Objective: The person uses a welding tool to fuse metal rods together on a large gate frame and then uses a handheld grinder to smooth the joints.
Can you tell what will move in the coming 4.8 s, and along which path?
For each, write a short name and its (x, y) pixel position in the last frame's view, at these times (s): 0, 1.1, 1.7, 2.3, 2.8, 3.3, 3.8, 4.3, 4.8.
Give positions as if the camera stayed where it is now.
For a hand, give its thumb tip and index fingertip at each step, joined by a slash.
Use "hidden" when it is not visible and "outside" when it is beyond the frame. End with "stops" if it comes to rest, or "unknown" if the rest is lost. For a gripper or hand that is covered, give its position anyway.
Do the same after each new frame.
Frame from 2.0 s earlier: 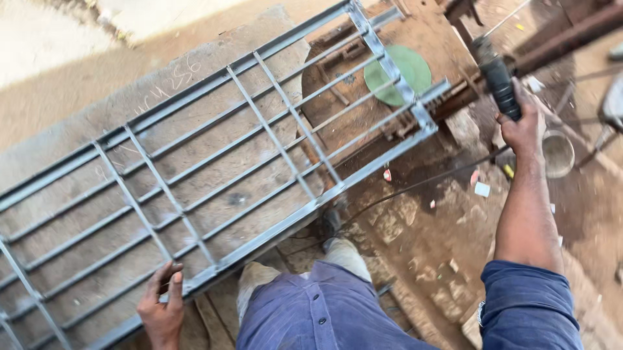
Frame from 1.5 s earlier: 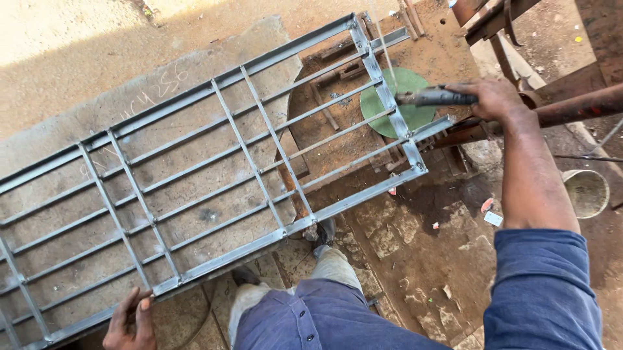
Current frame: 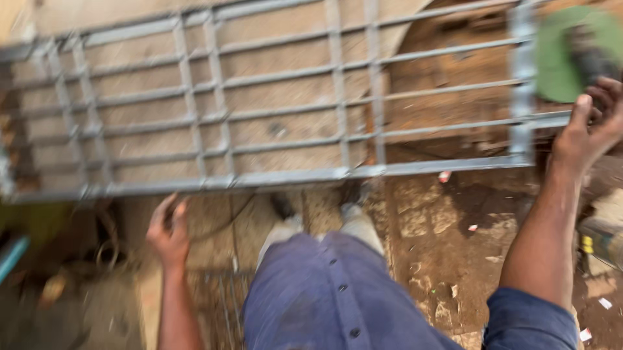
black welding electrode holder: (591, 56) (591, 56) (591, 56) (591, 56) (577, 107) (588, 77) (587, 83) (584, 92) (549, 135)
left hand: (180, 205)/(174, 196) (161, 210)/(147, 188) (188, 208)/(175, 190) (187, 212)/(172, 194) (284, 217)/(279, 194) (288, 195)/(283, 181) (293, 186)/(287, 182) (297, 196)/(288, 189) (293, 196)/(283, 191)
right hand: (574, 110)/(612, 79) (272, 192)/(285, 170) (265, 190)/(277, 168) (338, 176)/(348, 166) (611, 105)/outside (562, 107)/(586, 93) (579, 120)/(605, 107) (574, 115)/(592, 85) (542, 156)/(568, 128)

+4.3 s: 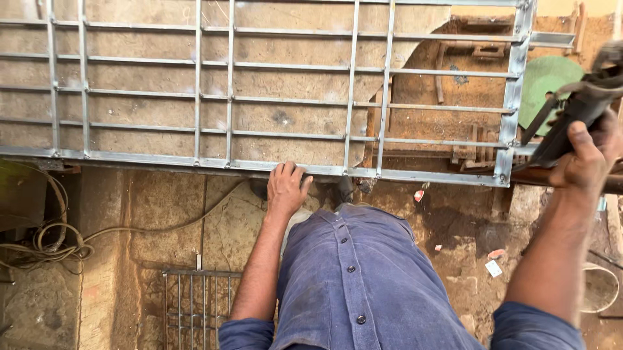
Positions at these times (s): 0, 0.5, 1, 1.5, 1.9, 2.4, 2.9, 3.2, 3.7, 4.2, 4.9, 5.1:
black welding electrode holder: (579, 109) (555, 143) (565, 136) (454, 69) (454, 73) (446, 72) (465, 75) (432, 77) (464, 80) (420, 88) (441, 80) (442, 77)
left hand: (311, 180)/(303, 173) (307, 180)/(297, 175) (309, 178)/(299, 175) (313, 179)/(291, 146) (312, 180)/(287, 140) stops
right hand: (569, 127)/(583, 106) (540, 159)/(561, 140) (518, 147)/(566, 110) (422, 106)/(474, 49) (421, 110)/(472, 55) (418, 107)/(466, 53) (434, 94)/(481, 53) (414, 111)/(458, 58) (435, 96)/(479, 55) (409, 120)/(448, 68) (416, 111)/(462, 60) (417, 109)/(463, 59)

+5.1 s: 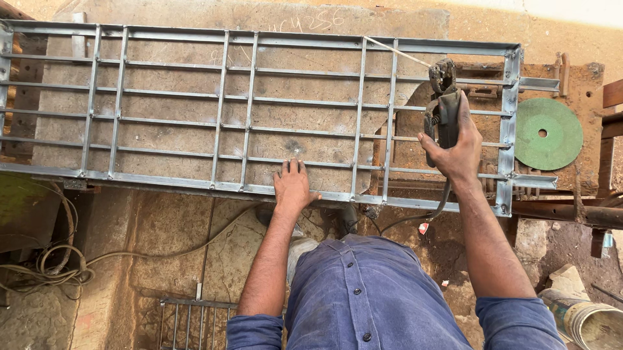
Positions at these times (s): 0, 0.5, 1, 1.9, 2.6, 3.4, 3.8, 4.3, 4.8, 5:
black welding electrode holder: (445, 104) (445, 103) (446, 103) (447, 102) (445, 103) (464, 112) stops
right hand: (422, 135)/(463, 92) (421, 135)/(464, 90) (423, 134)/(463, 89) (425, 132)/(464, 88) (423, 133)/(463, 89) (439, 141)/(487, 99) (437, 140)/(485, 98) stops

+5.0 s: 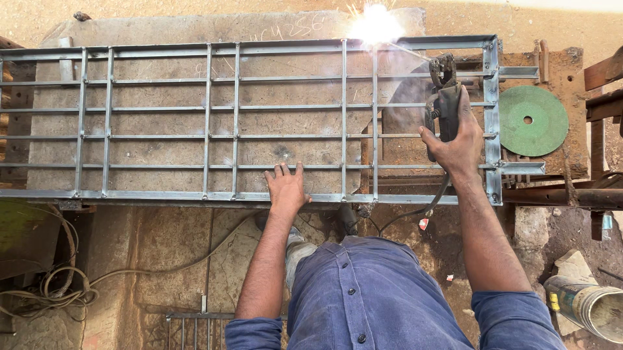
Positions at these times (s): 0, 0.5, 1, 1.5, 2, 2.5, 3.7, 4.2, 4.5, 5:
black welding electrode holder: (446, 100) (443, 98) (443, 100) (445, 99) (446, 100) (522, 139) (564, 130) (558, 147) hidden hidden
left hand: (311, 203)/(297, 161) (311, 203)/(296, 162) (311, 203)/(296, 161) (311, 203)/(297, 161) (310, 202)/(296, 161) (308, 202)/(294, 163) (304, 209)/(293, 168) (310, 210)/(300, 171) (320, 194)/(308, 160) (197, 213)/(168, 193)
right hand: (424, 130)/(465, 85) (422, 130)/(463, 83) (419, 129)/(462, 84) (423, 129)/(464, 82) (423, 129)/(465, 83) (510, 151)/(514, 121) (555, 165)/(567, 135) (585, 163)/(589, 148) (453, 151)/(453, 143) (301, 195)/(304, 170)

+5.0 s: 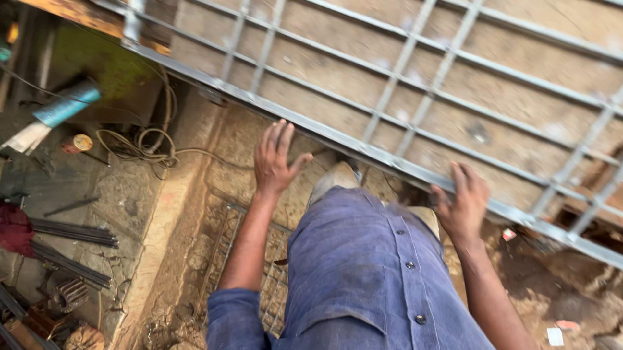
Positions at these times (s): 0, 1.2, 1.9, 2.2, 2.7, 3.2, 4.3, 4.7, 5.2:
steel bar gate frame: (428, 63) (430, 65) (448, 34) outside (452, 11) (460, 55) (458, 51) (507, 33) (599, 76)
left hand: (314, 157)/(292, 123) (335, 159)/(325, 141) (340, 146)/(329, 129) outside outside (350, 151)/(340, 131) (358, 148)/(344, 128) (375, 116)/(362, 99) (465, 143)/(452, 134)
right hand: (435, 186)/(455, 162) (443, 201)/(451, 190) (488, 195)/(500, 192) (604, 123)/(618, 116) unknown

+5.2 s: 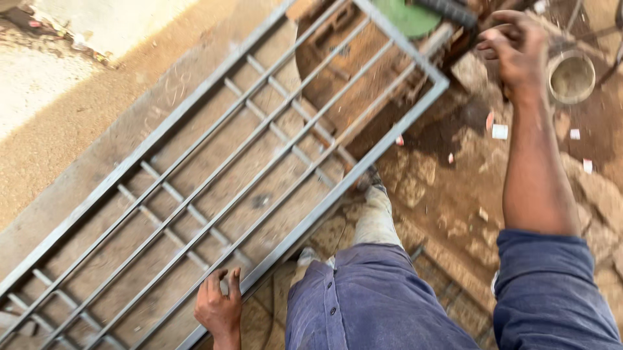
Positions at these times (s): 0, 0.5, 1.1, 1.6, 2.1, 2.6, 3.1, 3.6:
black welding electrode holder: (446, 10) (429, 37) (479, 47) outside outside outside outside outside
left hand: (235, 268)/(224, 272) (341, 201)/(324, 207) (364, 180)/(344, 186) (377, 179)/(353, 178) (379, 156)/(341, 138) (370, 142)/(338, 130) (367, 143)/(329, 126) (377, 139)/(331, 125)
right hand: (491, 40)/(494, 22) (442, 57)/(441, 36) (469, 82)/(468, 52) (528, 7)/(500, 4) (431, 40)/outside (428, 37)/outside (430, 40)/outside (435, 42)/outside

